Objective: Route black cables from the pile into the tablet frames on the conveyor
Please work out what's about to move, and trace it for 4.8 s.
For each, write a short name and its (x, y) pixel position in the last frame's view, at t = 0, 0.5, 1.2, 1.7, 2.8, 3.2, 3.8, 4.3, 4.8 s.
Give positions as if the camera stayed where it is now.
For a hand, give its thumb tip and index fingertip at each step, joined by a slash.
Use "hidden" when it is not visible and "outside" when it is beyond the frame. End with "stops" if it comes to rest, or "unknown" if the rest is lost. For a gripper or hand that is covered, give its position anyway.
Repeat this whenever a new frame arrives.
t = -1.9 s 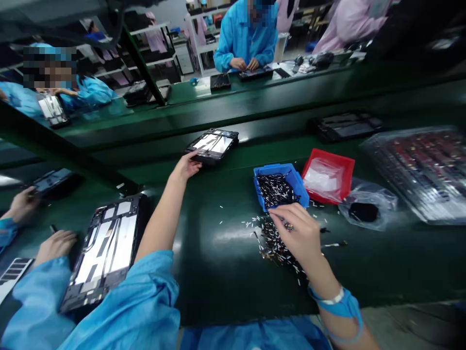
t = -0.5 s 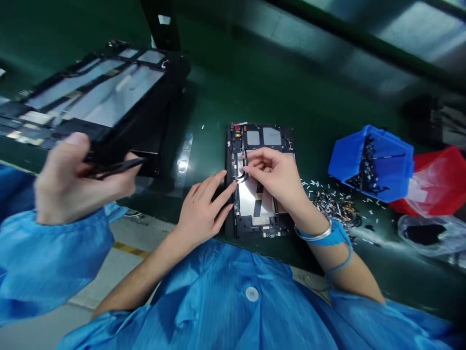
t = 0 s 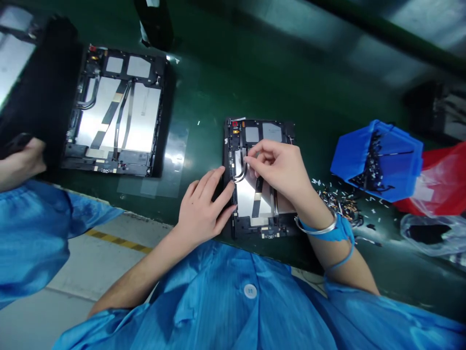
black tablet frame with silver plate: (260, 178) (260, 178) (260, 178) (260, 178) (287, 48) (298, 13) outside stops
thin black cable: (242, 165) (241, 164) (240, 165) (242, 164) (285, 20) outside hidden hidden hidden
thin black cable: hidden hidden hidden hidden hidden (388, 230) (419, 240) (425, 238) (386, 218)
left hand: (233, 204)/(235, 184) (240, 211)/(242, 181) (241, 210)/(241, 181) (240, 209)/(240, 181) (250, 62)/(254, 36) (263, 57)/outside (362, 198)/(384, 193) (357, 224)/(374, 222) (398, 230)/(386, 226)
right hand: (245, 158)/(246, 161) (242, 159)/(244, 162) (251, 176)/(243, 170) (263, 166)/(252, 152) (373, 226)/(360, 216) (396, 235)/(384, 231) (439, 245)/(424, 247) (439, 232)/(430, 238) (397, 226)/(383, 220)

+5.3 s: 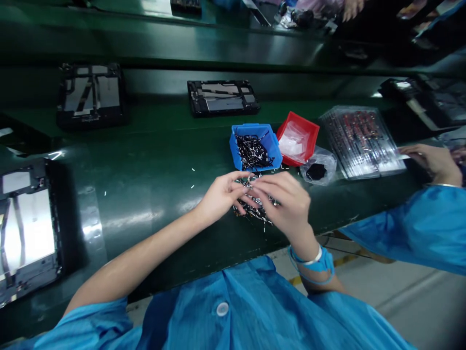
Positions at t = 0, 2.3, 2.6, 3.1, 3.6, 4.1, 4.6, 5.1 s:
black tablet frame with silver plate: (223, 97) (191, 109) (165, 194) (198, 208) stops
thin black cable: (249, 187) (288, 161) (264, 183) (166, 225) (164, 207) stops
left hand: (251, 189)/(253, 176) (169, 109)/(166, 116) (170, 240)/(160, 242) (138, 266)/(146, 252) (159, 248)/(161, 224) (159, 244)/(160, 222) (160, 242)/(161, 224) (170, 246)/(167, 220)
right hand: (261, 183)/(251, 183) (289, 161)/(289, 159) (267, 182)/(272, 182) (161, 217)/(169, 213) (162, 206)/(161, 203) (165, 206)/(161, 205) (166, 196)/(164, 196) (177, 208)/(172, 209)

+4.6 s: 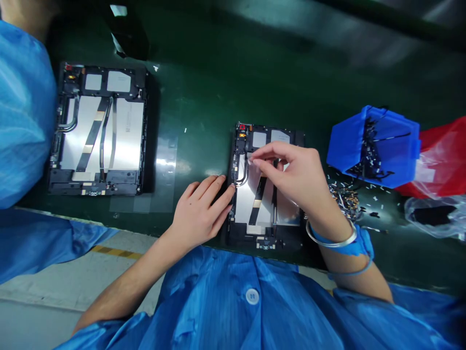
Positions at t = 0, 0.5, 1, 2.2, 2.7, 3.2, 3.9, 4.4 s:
black tablet frame with silver plate: (267, 187) (267, 187) (267, 187) hidden hidden (387, 31) (387, 31) hidden
left hand: (228, 204)/(233, 187) (238, 213)/(240, 185) (237, 213)/(240, 186) unknown
right hand: (255, 160)/(250, 158) (263, 179)/(253, 177) (257, 174)/(247, 166) (406, 234)/(388, 223) (361, 252)/(356, 256) (363, 252)/(360, 256) (379, 235)/(372, 233) (392, 219)/(383, 215)

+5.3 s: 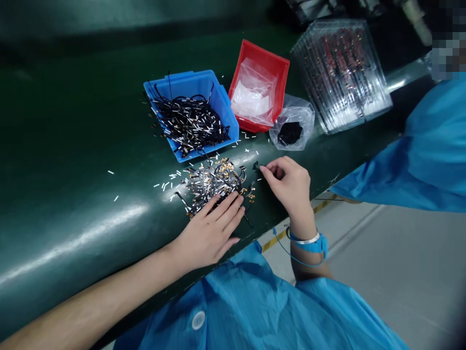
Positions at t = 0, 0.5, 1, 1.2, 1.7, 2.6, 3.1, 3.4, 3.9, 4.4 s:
left hand: (242, 239)/(244, 209) (241, 239)/(244, 209) (242, 240)/(245, 207) (242, 239)/(245, 208) (241, 239)/(246, 208) (240, 239)/(245, 208) (239, 237)/(245, 207) (239, 238)/(246, 207) (236, 230)/(240, 207) (231, 225)/(235, 207)
right hand: (264, 167)/(267, 174) (263, 168)/(262, 171) (248, 189)/(244, 193) (248, 190)/(243, 193) (251, 197)/(239, 192) (255, 191)/(247, 188) (251, 197)/(241, 193) (246, 191)/(242, 192) (261, 185)/(259, 187) (263, 181)/(256, 181)

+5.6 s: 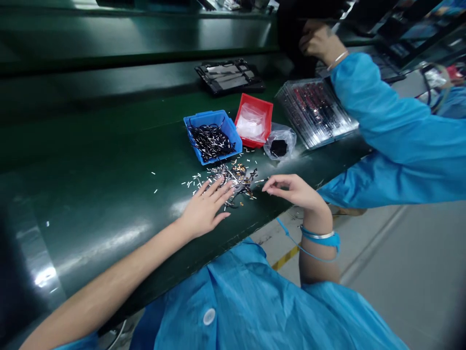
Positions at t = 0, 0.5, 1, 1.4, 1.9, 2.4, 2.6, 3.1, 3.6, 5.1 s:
thin black cable: hidden (256, 199) (263, 187) (245, 194) (201, 174) (196, 176) (195, 178) (228, 141) (213, 160) (219, 151)
left hand: (230, 213)/(235, 190) (235, 203)/(244, 185) (228, 199)/(241, 188) (232, 194)/(238, 189) (196, 176)/(207, 181) (202, 180)/(202, 185) (198, 179)/(203, 180) (194, 177)/(196, 161) (193, 182)/(198, 152) unknown
right hand: (264, 190)/(263, 193) (263, 196)/(259, 200) (274, 180)/(272, 180) (253, 184)/(253, 186) (201, 168)/(205, 170) (196, 169)/(199, 171) (195, 172)/(192, 177) (229, 140)/(223, 136) (220, 154)/(211, 157) (228, 153)/(218, 153)

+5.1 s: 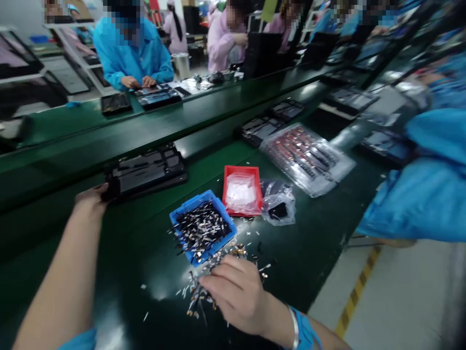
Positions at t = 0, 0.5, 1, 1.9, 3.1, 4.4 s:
black tablet frame with silver plate: hidden hidden (105, 232) outside outside outside
thin black cable: (199, 282) (201, 280) (202, 279) outside outside outside
right hand: (210, 281)/(198, 283) (207, 283)/(201, 283) (207, 277)/(199, 281) outside outside outside

